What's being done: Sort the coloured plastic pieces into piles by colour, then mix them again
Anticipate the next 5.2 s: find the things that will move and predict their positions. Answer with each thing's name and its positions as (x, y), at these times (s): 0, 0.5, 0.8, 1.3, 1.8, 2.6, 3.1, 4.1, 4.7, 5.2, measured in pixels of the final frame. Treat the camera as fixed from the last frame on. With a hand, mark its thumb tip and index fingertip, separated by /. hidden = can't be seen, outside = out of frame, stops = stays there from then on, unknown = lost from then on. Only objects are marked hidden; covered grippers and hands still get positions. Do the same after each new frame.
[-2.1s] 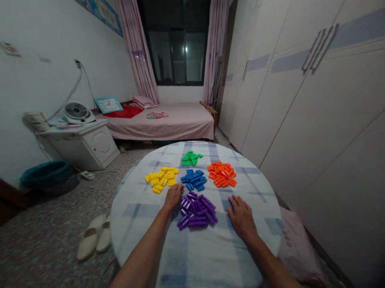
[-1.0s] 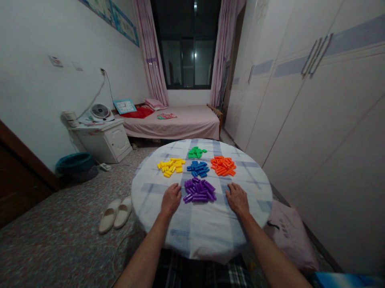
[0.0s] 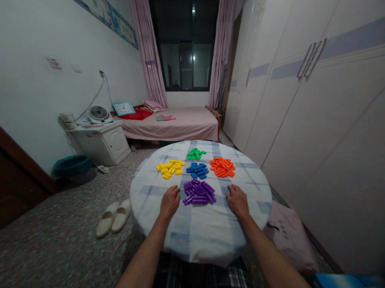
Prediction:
left hand: (178, 193)/(181, 189) (178, 193)/(181, 189) (178, 193)/(181, 189) (178, 193)/(181, 189) (178, 193)/(180, 189) (178, 193)/(180, 189) (177, 194)/(178, 190) (177, 194)/(179, 190) (178, 194)/(181, 192) (199, 212)/(196, 185)

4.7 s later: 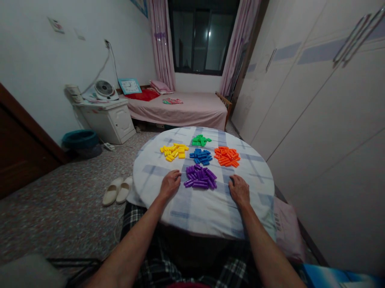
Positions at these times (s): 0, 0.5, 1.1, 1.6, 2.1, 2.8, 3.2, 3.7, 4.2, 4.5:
left hand: (179, 177)/(182, 175) (199, 195)/(198, 170) (200, 175)/(203, 172) (197, 167)/(197, 167) (197, 165)/(198, 162) (198, 166)/(198, 162) (195, 165)/(197, 165) stops
right hand: (231, 181)/(230, 176) (231, 181)/(230, 177) (231, 181)/(230, 177) (231, 182)/(231, 177) (207, 171)/(213, 163) (198, 179)/(200, 166) (196, 181)/(198, 167) (200, 181)/(200, 169) (204, 174)/(206, 167) (213, 157)/(213, 159)

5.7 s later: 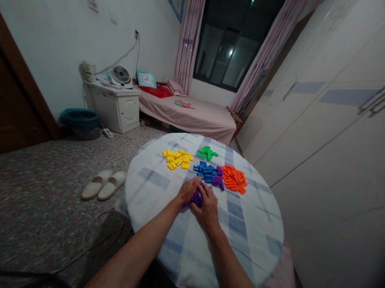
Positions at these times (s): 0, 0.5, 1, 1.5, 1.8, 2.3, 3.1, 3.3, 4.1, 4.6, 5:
purple plastic pieces: (198, 196) (197, 196) (196, 195) (195, 198) (205, 183) (216, 180) (214, 182) (215, 181) (213, 176) stops
left hand: (200, 180)/(204, 179) (201, 180)/(205, 181) (199, 178)/(204, 178) (198, 177)/(202, 178) (197, 176)/(201, 177) (199, 178)/(201, 180) (196, 205)/(200, 198) (196, 201)/(203, 197) (200, 166)/(199, 162) (204, 168)/(205, 165) (204, 168)/(205, 165)
right hand: (195, 202)/(198, 185) (198, 200)/(197, 186) (197, 196)/(196, 184) (201, 190)/(197, 181) (208, 174)/(207, 166) (238, 181)/(236, 177) (236, 183)/(233, 179) (235, 183)/(232, 179) (238, 183)/(239, 181) (224, 184)/(233, 179) (225, 182)/(230, 178)

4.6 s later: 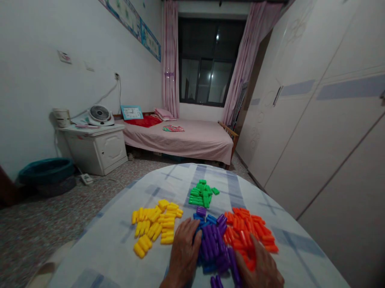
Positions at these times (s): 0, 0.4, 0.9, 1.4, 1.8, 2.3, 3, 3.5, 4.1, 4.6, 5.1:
orange plastic pieces: (247, 234) (248, 234) (245, 230) (241, 229) (237, 228) (238, 229) (234, 228) (233, 228) (236, 228) (237, 228) (233, 227)
right hand: (239, 253)/(250, 237) (240, 250)/(246, 236) (231, 239)/(236, 228) unknown

